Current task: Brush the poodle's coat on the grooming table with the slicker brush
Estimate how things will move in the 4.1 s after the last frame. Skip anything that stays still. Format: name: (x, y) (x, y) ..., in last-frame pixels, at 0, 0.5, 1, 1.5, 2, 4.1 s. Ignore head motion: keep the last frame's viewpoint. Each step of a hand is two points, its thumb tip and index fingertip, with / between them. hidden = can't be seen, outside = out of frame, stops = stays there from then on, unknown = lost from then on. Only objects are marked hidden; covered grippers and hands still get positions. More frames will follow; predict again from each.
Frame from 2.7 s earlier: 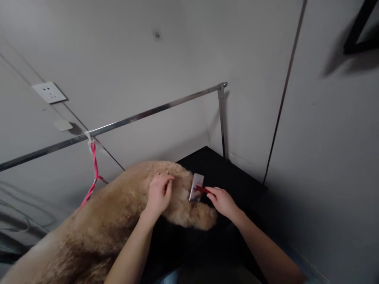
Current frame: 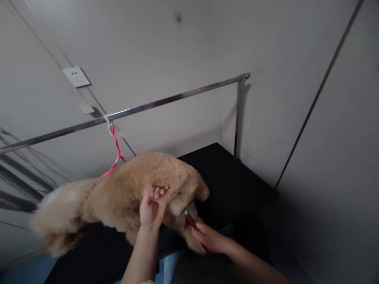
red-handled slicker brush: (189, 219) (182, 216) (206, 176) (176, 192) (138, 237) (114, 277)
apricot poodle: (126, 196) (136, 185) (137, 182) (137, 180) (152, 172) (167, 173)
left hand: (147, 185)/(151, 196) (155, 185)/(159, 187) unknown
right hand: (189, 218)/(193, 225) (191, 221)/(190, 220) (210, 186)/(207, 185) (180, 200)/(179, 201) (133, 254)/(139, 259) (111, 283)/outside

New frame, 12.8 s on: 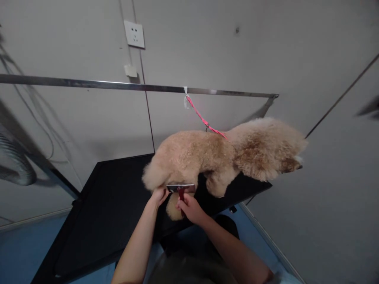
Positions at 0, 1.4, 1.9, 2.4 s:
red-handled slicker brush: (181, 193) (179, 245) (177, 222) (179, 218)
apricot poodle: (218, 152) (225, 156) stops
left hand: (172, 181)/(171, 179) (170, 215)/(170, 214) unknown
right hand: (176, 211)/(179, 212) (176, 240)/(178, 244) (176, 235)/(176, 239) (177, 234)/(177, 238)

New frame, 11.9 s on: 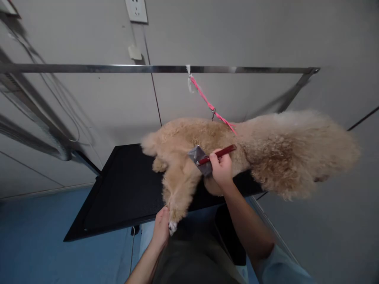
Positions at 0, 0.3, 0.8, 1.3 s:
red-handled slicker brush: (206, 159) (196, 174) (184, 193) (195, 167)
left hand: (171, 207)/(174, 211) (175, 211)/(178, 209) (186, 220)/(180, 207) unknown
right hand: (203, 162)/(204, 163) (194, 171)/(195, 172) (190, 178)/(192, 181) (192, 175)/(194, 178)

